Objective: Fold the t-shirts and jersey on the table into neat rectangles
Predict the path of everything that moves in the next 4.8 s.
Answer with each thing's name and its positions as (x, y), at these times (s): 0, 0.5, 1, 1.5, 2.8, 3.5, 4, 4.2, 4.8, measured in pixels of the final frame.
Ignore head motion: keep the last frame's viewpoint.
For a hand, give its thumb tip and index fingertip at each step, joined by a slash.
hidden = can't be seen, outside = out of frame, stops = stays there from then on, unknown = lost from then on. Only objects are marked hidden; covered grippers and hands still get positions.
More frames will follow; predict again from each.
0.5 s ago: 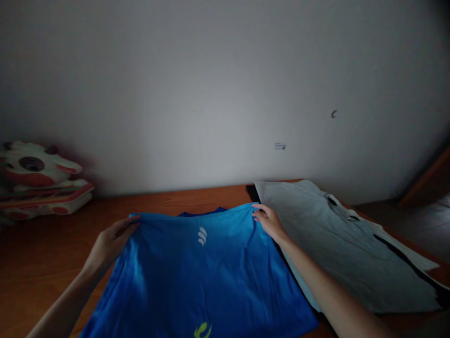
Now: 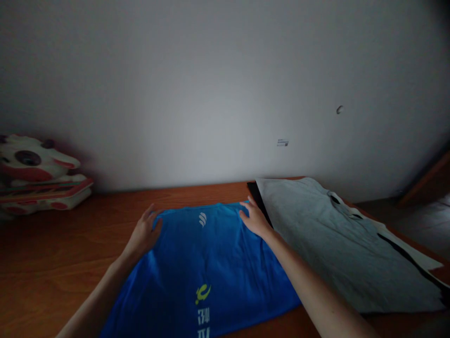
blue sleeveless jersey: (202, 268) (197, 272) (197, 272) (199, 270) (196, 288) (202, 283) (228, 242) (291, 228) (324, 236)
left hand: (161, 218)/(163, 210) (168, 244)/(163, 230) (174, 239)/(173, 233) (142, 226)/(148, 227) (153, 269)/(151, 253) (148, 249)/(143, 253) (215, 178)/(214, 176) (269, 150)/(265, 142) (248, 234)/(248, 230)
right hand: (239, 211)/(238, 203) (228, 228)/(230, 216) (237, 218)/(237, 222) (246, 212)/(243, 218) (245, 244)/(243, 231) (242, 243)/(243, 239) (299, 247)/(295, 245) (354, 223)/(355, 224) (303, 234)/(305, 235)

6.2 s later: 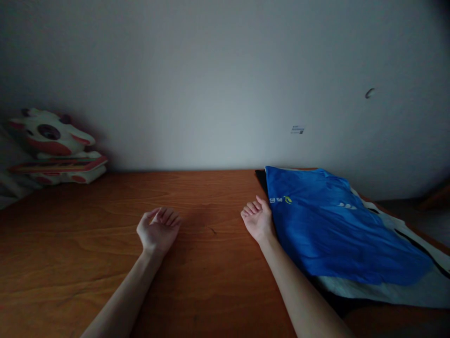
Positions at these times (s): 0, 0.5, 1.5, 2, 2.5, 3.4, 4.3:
left hand: (161, 211)/(156, 221) (169, 217)/(156, 227) (167, 218)/(155, 226) (163, 219)/(151, 227) (158, 224)/(147, 230) (157, 229)/(148, 232) (164, 217)/(151, 228)
right hand: (257, 196)/(260, 210) (250, 204)/(261, 214) (250, 207)/(261, 216) (251, 210)/(260, 216) stops

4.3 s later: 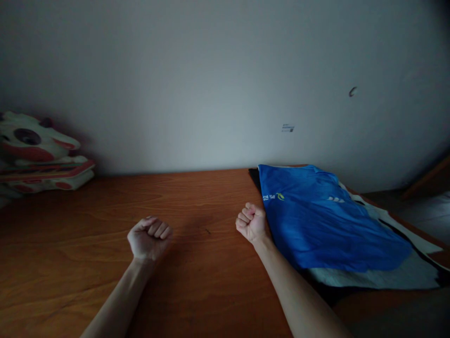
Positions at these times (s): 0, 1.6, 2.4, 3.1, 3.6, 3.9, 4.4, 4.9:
blue sleeveless jersey: (324, 220) (324, 220) (310, 213) (175, 226) (168, 228) (172, 233) (120, 215) (8, 248)
right hand: (246, 211)/(254, 215) (271, 198)/(276, 197) (315, 187)/(310, 188) (234, 160)/(228, 166) (200, 218)/(199, 212) (205, 209)/(194, 219) (220, 202)/(214, 206) (213, 206)/(210, 210)

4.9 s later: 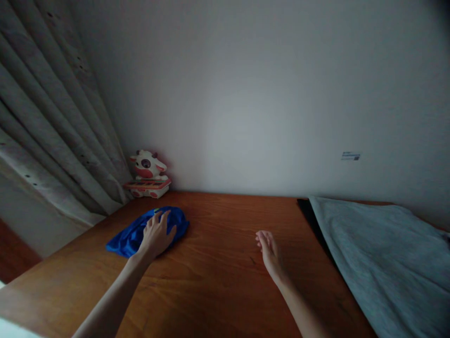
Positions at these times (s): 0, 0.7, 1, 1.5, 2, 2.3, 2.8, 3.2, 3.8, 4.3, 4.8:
blue sleeveless jersey: (149, 232) (160, 230) stops
gray t-shirt: (383, 268) (383, 268) (383, 268) outside (392, 282) (370, 274) (367, 273) (291, 269) (237, 257) (247, 258) (250, 268)
left hand: (175, 223)/(171, 212) (238, 236)/(234, 231) (232, 230)/(228, 227) (233, 232)/(229, 230) (232, 232)/(229, 229) (233, 232)/(230, 229) (234, 232)/(231, 230) (244, 250)/(236, 221) unknown
right hand: (261, 232)/(257, 235) (281, 222)/(273, 227) (358, 250)/(336, 236) (344, 233)/(322, 231) unknown

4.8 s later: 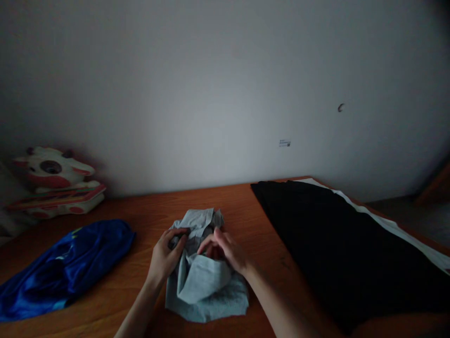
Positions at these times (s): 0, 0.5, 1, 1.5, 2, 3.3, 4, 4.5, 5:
gray t-shirt: (205, 268) (205, 268) (199, 260) (198, 246) (197, 252) (58, 258) (128, 229) stops
black t-shirt: (345, 252) (345, 252) (345, 252) (345, 252) (345, 252) (345, 252) (345, 252) (345, 252) (349, 242)
left hand: (188, 236)/(187, 231) (198, 242)/(195, 226) (154, 223)/(162, 223) (162, 227)/(157, 220) (193, 247)/(182, 235) (95, 254)/(55, 254) (198, 242)/(197, 229) (206, 242)/(203, 232) (208, 243)/(205, 233)
right hand: (209, 235)/(199, 254) (201, 243)/(203, 233) (221, 220)/(221, 220) (236, 212)/(242, 209) (220, 222)/(218, 222) (217, 228)/(217, 230) (233, 212)/(228, 218) (299, 216)/(279, 207) (280, 206)/(263, 206)

